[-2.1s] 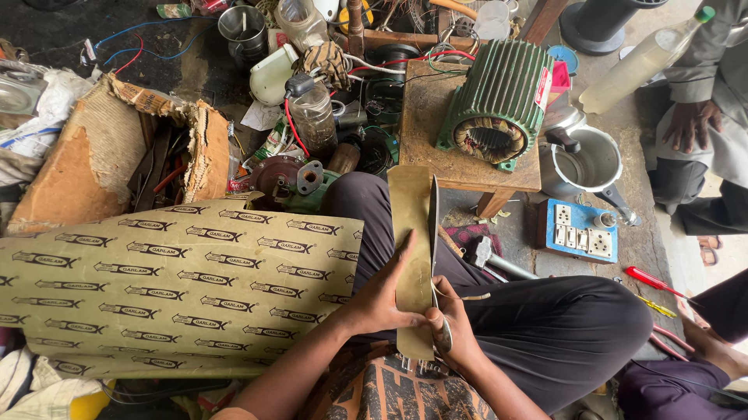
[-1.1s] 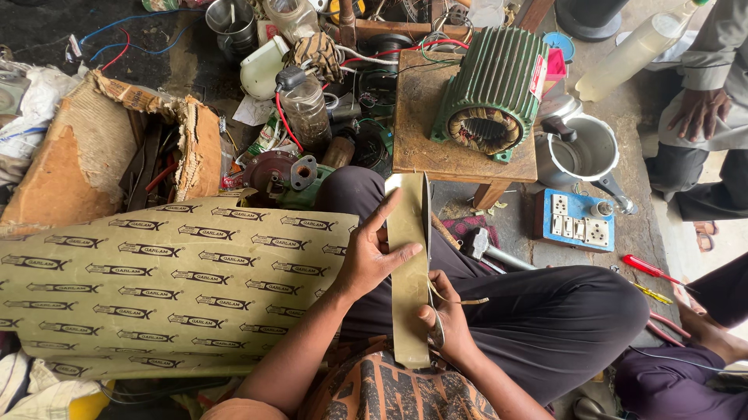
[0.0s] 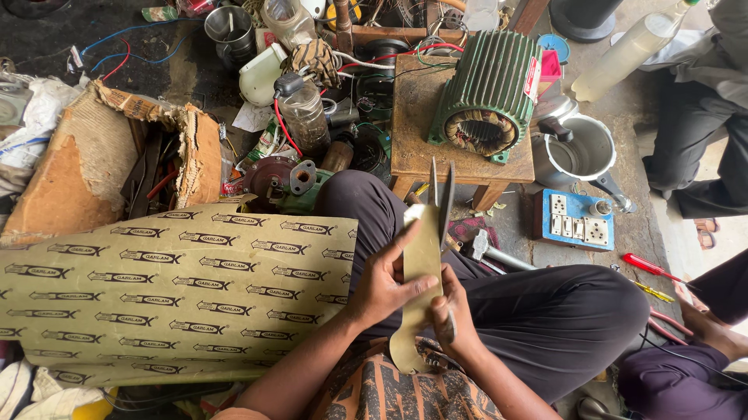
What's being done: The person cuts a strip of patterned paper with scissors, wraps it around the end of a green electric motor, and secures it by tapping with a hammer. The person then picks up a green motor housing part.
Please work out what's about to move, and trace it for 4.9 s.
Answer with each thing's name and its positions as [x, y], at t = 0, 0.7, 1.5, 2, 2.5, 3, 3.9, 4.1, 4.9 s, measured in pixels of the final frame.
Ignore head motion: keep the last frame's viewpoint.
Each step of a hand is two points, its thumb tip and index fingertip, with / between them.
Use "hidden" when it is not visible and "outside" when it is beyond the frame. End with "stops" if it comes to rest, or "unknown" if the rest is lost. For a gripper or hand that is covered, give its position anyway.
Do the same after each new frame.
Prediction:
olive paper strip: [421, 280] [364, 221] [332, 185] [337, 166] [334, 165] [344, 175] [354, 185] [366, 191] [369, 206]
large steel scissors: [444, 261] [423, 263] [428, 258] [430, 263] stops
left hand: [432, 282]/[418, 222] [375, 218]/[318, 161] [388, 249]/[361, 206] [397, 251]/[362, 188] [402, 254]/[362, 192] [402, 255]/[363, 194] [412, 268]/[377, 206] [421, 278]/[389, 214] [396, 240]/[355, 179]
right hand: [440, 304]/[422, 271] [410, 293]/[420, 276] [417, 304]/[430, 263] [426, 321]/[436, 268] [428, 326]/[435, 272] [429, 328]/[435, 273] [425, 330]/[431, 275] [432, 326]/[436, 271] [418, 328]/[436, 272]

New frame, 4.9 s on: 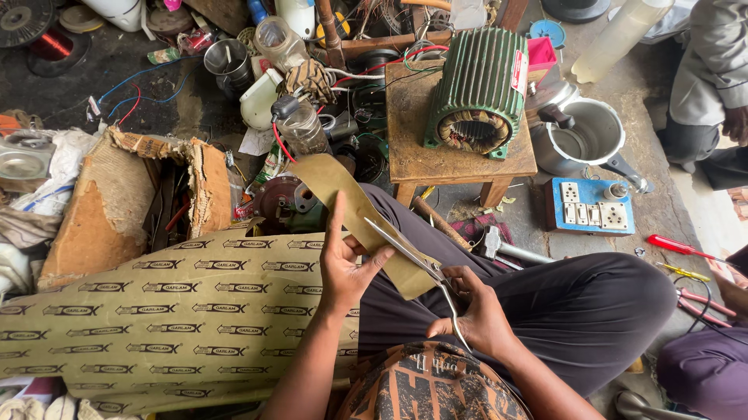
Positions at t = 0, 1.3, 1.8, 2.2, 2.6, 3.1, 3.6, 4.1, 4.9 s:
olive paper strip: [360, 218] [380, 247] [389, 253] [390, 256] [394, 258] [412, 277] [415, 290] [423, 299] [421, 295]
left hand: [391, 249]/[343, 194] [384, 253]/[345, 199] [393, 254]/[348, 197] [397, 262]/[353, 203] [404, 269]/[361, 212] [412, 279]/[377, 219] [416, 291]/[382, 228] [425, 304]/[393, 239] [433, 317]/[407, 250]
right hand: [425, 334]/[440, 275] [418, 332]/[434, 274] [423, 337]/[437, 272] [421, 339]/[437, 278] [421, 341]/[434, 281] [424, 327]/[438, 275] [423, 315]/[432, 278] [418, 315]/[429, 274] [419, 320]/[435, 277]

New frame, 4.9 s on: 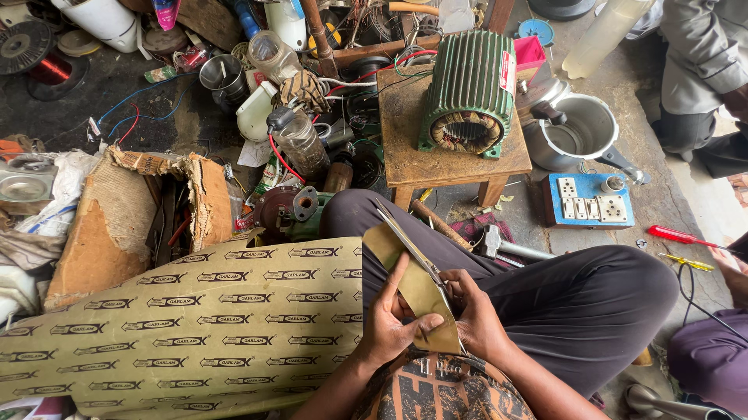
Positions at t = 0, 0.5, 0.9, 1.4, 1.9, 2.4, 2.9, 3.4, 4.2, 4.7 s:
olive paper strip: [423, 297] [445, 328] [443, 322] [454, 333] [459, 341] [454, 334] [462, 342] [411, 278] [444, 253] [475, 135]
large steel scissors: [435, 275] [431, 269] [430, 267] [432, 271] [433, 272] [436, 274] [440, 274] [462, 260] [475, 300] [469, 283]
left hand: [437, 320]/[408, 253] [433, 308]/[379, 232] [433, 309]/[382, 237] [433, 312]/[380, 236] [440, 326]/[392, 249] [437, 325]/[386, 246] [444, 333]/[399, 251] [403, 273]/[333, 226] [443, 250]/[374, 199] [437, 140]/[431, 124]
right hand: [423, 323]/[437, 279] [426, 318]/[439, 271] [432, 315]/[442, 269] [431, 313]/[439, 274] [429, 313]/[439, 274] [436, 321]/[443, 270] [435, 313]/[444, 267] [457, 292]/[463, 256] [462, 269]/[467, 238] [502, 140]/[500, 133]

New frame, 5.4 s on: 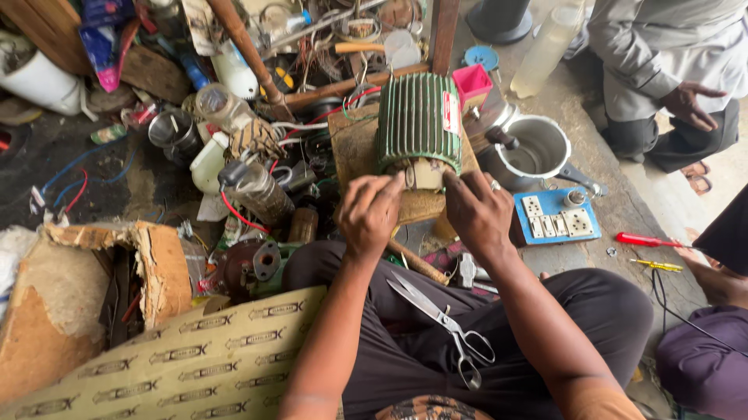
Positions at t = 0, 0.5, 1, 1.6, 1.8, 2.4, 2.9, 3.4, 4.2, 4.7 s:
olive paper strip: [425, 176] [423, 167] [427, 164] [431, 166] [427, 163] [428, 164] [427, 160] [437, 163] [424, 162] [420, 168]
left hand: [395, 179]/[400, 167] [393, 170]/[396, 157] [393, 173]/[403, 157] [390, 169]/[391, 154] [395, 177]/[391, 164] [390, 183]/[388, 164] [399, 169]/[380, 141] [424, 180]/[423, 164] [413, 172]/[410, 156] [396, 178]/[398, 164]
right hand: [451, 182]/[445, 170] [444, 175]/[446, 161] [452, 172]/[447, 162] [452, 184]/[458, 180] [454, 179]/[460, 175] [456, 179]/[464, 173] [441, 195]/[457, 172] [438, 183]/[456, 162] [434, 166]/[438, 158] [442, 175]/[441, 163]

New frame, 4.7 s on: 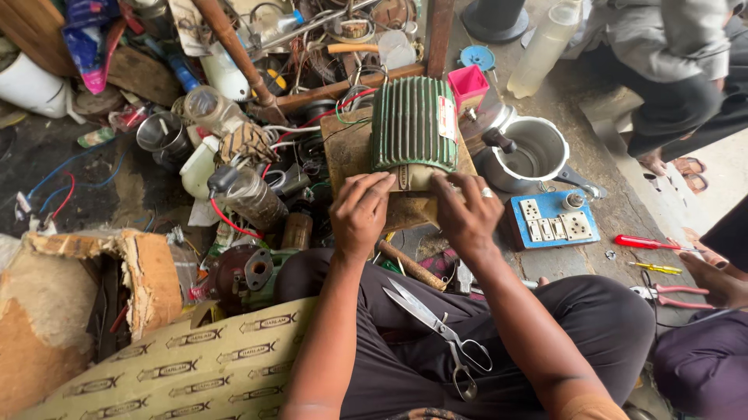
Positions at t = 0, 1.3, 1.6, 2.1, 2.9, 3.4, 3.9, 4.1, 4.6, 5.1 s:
olive paper strip: [414, 178] [316, 351] [322, 359] [327, 356] [328, 341] [360, 326] [365, 325] [365, 317] [374, 313] [370, 304]
large steel scissors: [445, 333] [461, 330] [431, 330] [414, 336] [411, 340] [412, 336] [409, 332] [411, 339] [402, 334] [403, 343]
left hand: [389, 188]/[390, 175] [319, 299]/[321, 307] [357, 317]/[359, 311] [372, 320]/[369, 316] [348, 307]/[346, 303] [367, 319]/[363, 314] [369, 335]/[366, 325] [359, 329]/[357, 325] [371, 321]/[366, 314] [366, 332]/[366, 327]
right hand: [436, 185]/[435, 173] [460, 382]/[464, 319] [436, 399]/[433, 337] [420, 400]/[413, 343] [418, 411]/[412, 339] [418, 408]/[409, 338] [417, 410]/[407, 339] [419, 410]/[407, 339] [416, 411]/[404, 338] [416, 416]/[409, 344]

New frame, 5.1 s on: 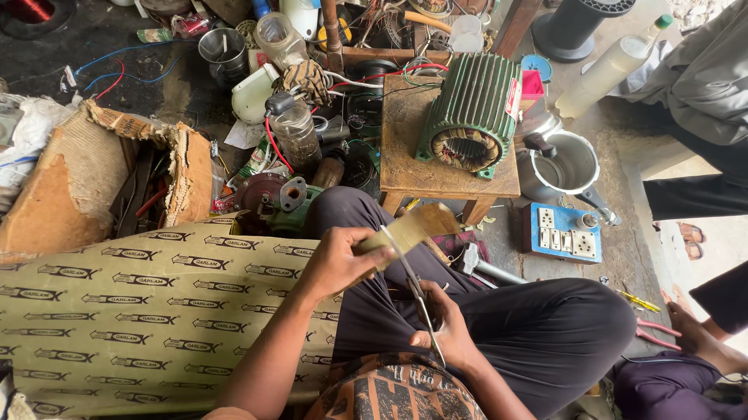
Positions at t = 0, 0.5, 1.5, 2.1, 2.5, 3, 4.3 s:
left hand: [392, 255]/[389, 255] [391, 265]/[386, 262] [393, 258]/[370, 239] [376, 256]/[362, 242] [382, 262]/[368, 248] [364, 254]/[359, 244] [379, 270]/[379, 249]

